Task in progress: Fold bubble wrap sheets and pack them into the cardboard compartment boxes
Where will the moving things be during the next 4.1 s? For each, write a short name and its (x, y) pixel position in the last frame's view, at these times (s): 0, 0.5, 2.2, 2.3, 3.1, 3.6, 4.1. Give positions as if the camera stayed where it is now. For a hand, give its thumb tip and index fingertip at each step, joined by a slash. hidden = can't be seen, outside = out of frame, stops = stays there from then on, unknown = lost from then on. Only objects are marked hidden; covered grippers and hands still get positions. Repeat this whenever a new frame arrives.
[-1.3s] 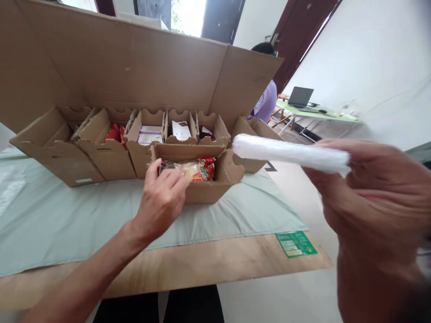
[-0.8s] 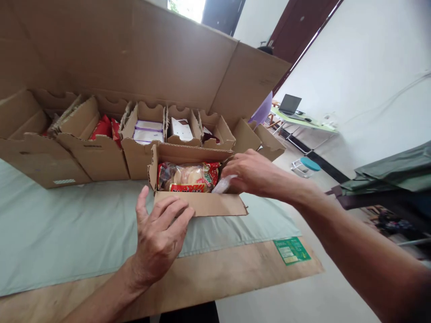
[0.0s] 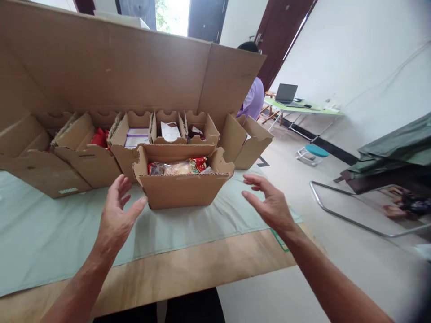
cardboard box with rice crackers: (182, 179) (182, 178) (230, 204) (241, 208) (256, 202) (248, 181) (248, 178)
left hand: (145, 195)/(124, 174) (161, 190)/(154, 179) (222, 272)/(214, 237) (220, 258)/(207, 223) (219, 202)/(211, 180) (216, 207)/(211, 183) (216, 206)/(211, 183)
right hand: (243, 189)/(244, 176) (218, 190)/(218, 177) (276, 183)/(260, 180) (290, 201)/(277, 193) (251, 231)/(297, 212) (243, 201)/(290, 189) (241, 196)/(288, 187)

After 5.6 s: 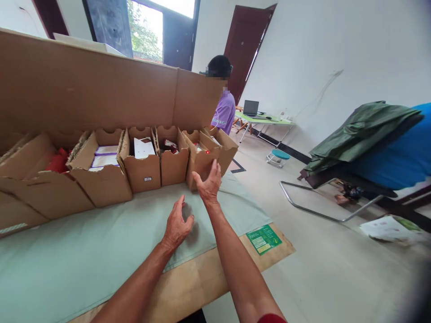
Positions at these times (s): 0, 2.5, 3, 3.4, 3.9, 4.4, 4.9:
cardboard box with rice crackers: (201, 160) (155, 154) (155, 154) (155, 154) (185, 158) (166, 156) (170, 154)
cardboard box with dark red pouch: (172, 157) (172, 157) (172, 157) (172, 157) (168, 160) (145, 159) (144, 155)
cardboard box with white carton: (141, 161) (141, 161) (141, 161) (141, 161) (137, 163) (114, 166) (109, 166)
cardboard box with purple-white packs: (102, 169) (102, 169) (78, 170) (53, 172) stops
cardboard box with bright red packets: (53, 178) (53, 178) (18, 178) outside stops
cardboard box with white label: (12, 197) hidden outside outside stops
cardboard box with slim white pack: (222, 149) (222, 149) (222, 149) (222, 149) (222, 149) (222, 149) (211, 154)
right hand: (197, 172)/(218, 161) (38, 141)/(69, 151) unknown

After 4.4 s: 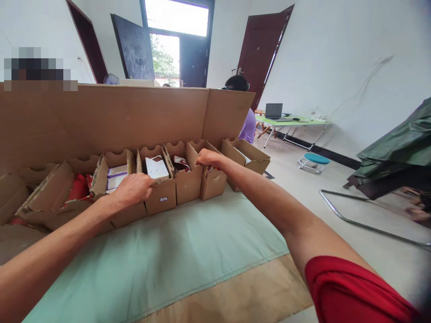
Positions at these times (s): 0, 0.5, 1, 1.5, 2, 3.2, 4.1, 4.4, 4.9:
cardboard box with rice crackers: (209, 172) (213, 170) (216, 175) (218, 174) (215, 173) (210, 168) stops
cardboard box with dark red pouch: (185, 174) (188, 172) (188, 172) (188, 172) (188, 172) (182, 175) (196, 201) (243, 241) (234, 257)
cardboard box with slim white pack: (246, 161) (245, 165) (242, 167) (239, 167) (237, 162) stops
left hand: (147, 187)/(147, 191) (176, 190)/(179, 182) (205, 179)/(207, 181) (214, 179)/(213, 179) (212, 186)/(215, 186) (170, 241)/(171, 227) (160, 237)/(157, 219) (162, 243)/(161, 224) (197, 282)/(191, 266)
right hand: (196, 165)/(199, 166) (241, 158)/(247, 161) (239, 167)/(238, 169) (235, 166)/(232, 170) (231, 186)/(225, 186) (194, 175)/(190, 178) (220, 200)/(219, 207) (339, 255)/(343, 237) unknown

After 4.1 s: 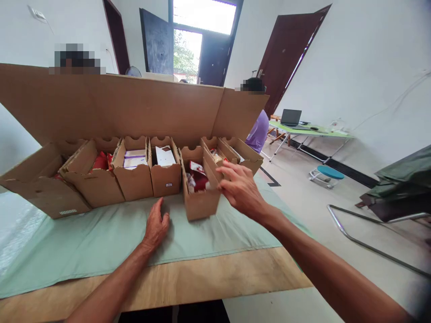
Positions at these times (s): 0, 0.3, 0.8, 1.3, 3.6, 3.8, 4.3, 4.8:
bubble wrap sheet: hidden hidden hidden hidden (104, 285) (179, 265) (192, 265) (189, 271)
cardboard box with dark red pouch: (200, 186) (236, 224) (226, 236) (227, 216) (237, 188) stops
left hand: (165, 213)/(164, 198) (166, 216)/(167, 202) (192, 248)/(189, 238) (197, 246)/(191, 225) (111, 254)/(108, 262) (182, 261)/(185, 246) (163, 278)/(168, 253) (165, 244)/(162, 252)
right hand: (221, 186)/(219, 192) (317, 242)/(324, 227) unknown

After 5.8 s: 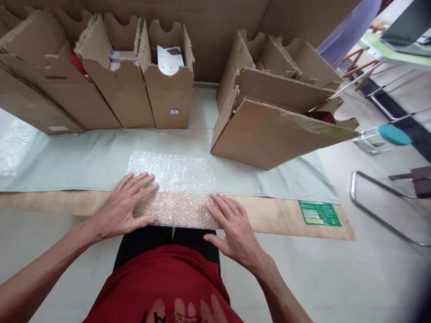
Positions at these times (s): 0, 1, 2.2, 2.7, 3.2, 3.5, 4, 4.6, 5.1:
bubble wrap sheet: (174, 190) (173, 190) (174, 187) (181, 187) (184, 183) (186, 182) (184, 180) (185, 182) (181, 184)
left hand: (154, 217)/(160, 186) (140, 166)/(141, 169) (145, 220)/(156, 196) (147, 191)/(144, 194) (147, 184)/(145, 186) (150, 178)/(147, 181) (150, 173)/(146, 171) (147, 170)/(146, 156) (159, 180)/(178, 173)
right hand: (208, 230)/(206, 205) (221, 162)/(220, 169) (213, 218)/(204, 218) (218, 210)/(219, 198) (218, 206)/(223, 188) (222, 195)/(229, 178) (224, 190)/(226, 175) (223, 185)/(227, 191) (195, 215)/(186, 205)

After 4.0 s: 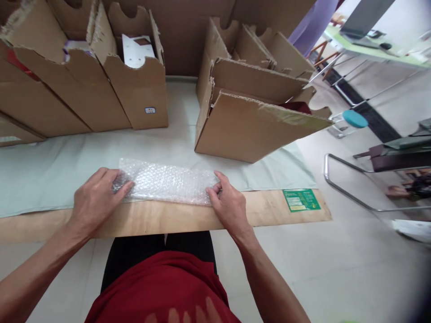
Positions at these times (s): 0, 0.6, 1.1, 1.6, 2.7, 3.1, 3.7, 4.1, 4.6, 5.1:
bubble wrap sheet: (168, 183) (168, 185) (164, 189) (158, 173) (159, 188) (154, 181) (156, 206) (213, 218) outside (296, 115)
left hand: (128, 180)/(124, 178) (124, 177)/(123, 161) (138, 187)/(158, 177) (143, 190)/(148, 179) (143, 200)/(151, 195) (139, 188)/(138, 174) (152, 203)/(153, 188) (203, 222)/(217, 187) (224, 125)/(236, 127) (213, 144)/(228, 141)
right hand: (210, 188)/(212, 173) (209, 184)/(214, 189) (182, 220)/(172, 210) (168, 195)/(172, 169) (171, 193)/(166, 195) (162, 202)/(155, 191) (165, 214)/(161, 207) (215, 217)/(207, 219) outside (311, 107)/(305, 119)

